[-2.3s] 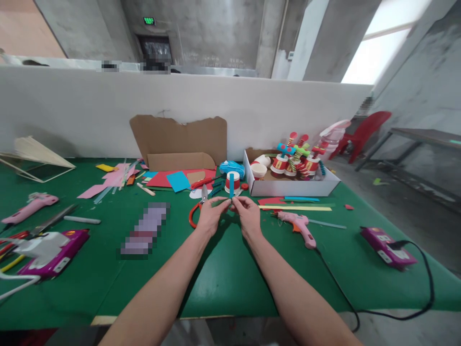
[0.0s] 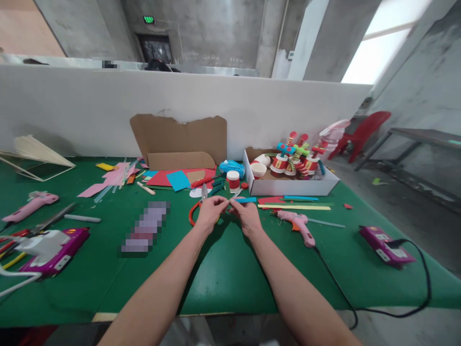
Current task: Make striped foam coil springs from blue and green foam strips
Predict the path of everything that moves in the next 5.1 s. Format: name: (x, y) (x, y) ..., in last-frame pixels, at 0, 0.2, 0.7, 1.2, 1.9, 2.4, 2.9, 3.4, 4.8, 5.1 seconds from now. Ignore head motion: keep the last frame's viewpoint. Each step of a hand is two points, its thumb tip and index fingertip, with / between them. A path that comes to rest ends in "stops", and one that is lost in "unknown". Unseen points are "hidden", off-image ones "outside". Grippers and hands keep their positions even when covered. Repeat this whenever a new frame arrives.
blue and green foam strip coil: (236, 201) (236, 201) (234, 200) (234, 200) (228, 201) stops

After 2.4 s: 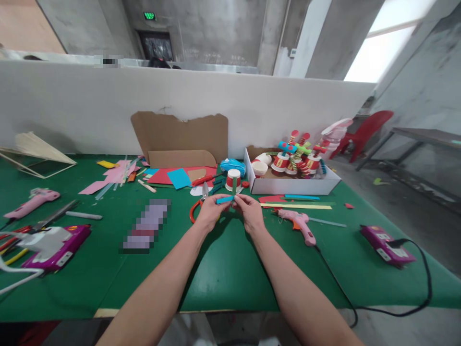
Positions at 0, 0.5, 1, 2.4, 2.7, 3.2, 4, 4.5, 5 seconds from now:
left hand: (236, 201)/(233, 199) (233, 197)/(229, 199) (232, 197)/(227, 198) (232, 196)/(226, 200) (227, 194)/(222, 201) (215, 189)/(214, 190) (234, 199)/(228, 203) (234, 199)/(228, 201) (221, 192)/(215, 196)
right hand: (234, 196)/(235, 195) (230, 199)/(232, 197) (230, 198)/(232, 201) (231, 198)/(235, 202) (230, 199)/(234, 203) (229, 199)/(233, 203) (231, 198)/(235, 201) (230, 199)/(235, 202) (226, 202)/(233, 205)

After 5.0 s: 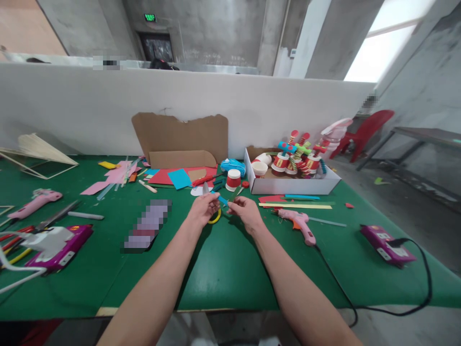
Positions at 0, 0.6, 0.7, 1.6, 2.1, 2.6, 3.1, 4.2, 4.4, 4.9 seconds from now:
blue and green foam strip coil: (226, 202) (233, 194) (232, 194) (230, 195) (229, 196) (230, 196) (230, 196) (232, 192) stops
left hand: (221, 192)/(215, 196) (236, 200)/(233, 200) (236, 199)/(232, 201) stops
right hand: (226, 201)/(233, 205) (232, 197)/(235, 199) (232, 198)/(234, 199) (231, 198)/(234, 199) (235, 196)/(239, 200) (231, 197)/(235, 200) stops

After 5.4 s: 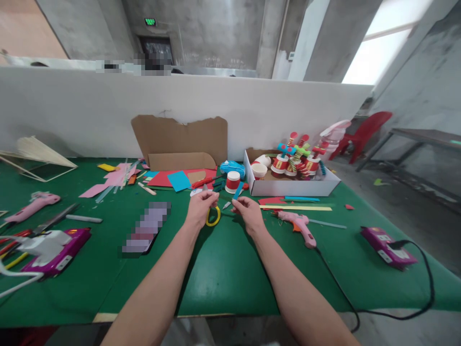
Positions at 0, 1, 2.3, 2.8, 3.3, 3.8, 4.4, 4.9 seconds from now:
left hand: (221, 192)/(217, 196) (232, 200)/(227, 202) (227, 197)/(224, 200) (233, 199)/(229, 202) stops
right hand: (231, 199)/(236, 202) (228, 201)/(231, 203) (248, 190)/(247, 194) (231, 200)/(234, 201) (231, 199)/(232, 199) (231, 198)/(233, 199) (234, 196)/(235, 198) (231, 199)/(233, 200)

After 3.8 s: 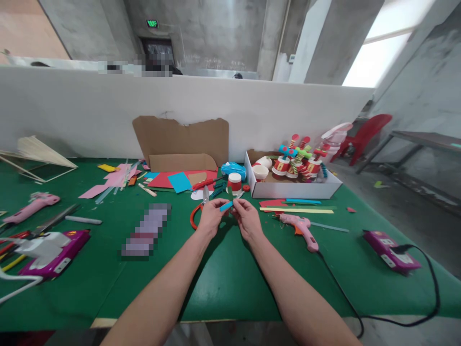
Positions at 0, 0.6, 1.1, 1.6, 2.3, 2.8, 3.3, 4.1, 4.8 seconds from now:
left hand: (236, 204)/(231, 204) (236, 203)/(232, 203) (235, 202)/(230, 204) (221, 193)/(217, 197) (234, 202)/(230, 206) (232, 201)/(228, 205) (234, 201)/(229, 204) (234, 201)/(230, 205) (237, 204)/(230, 206)

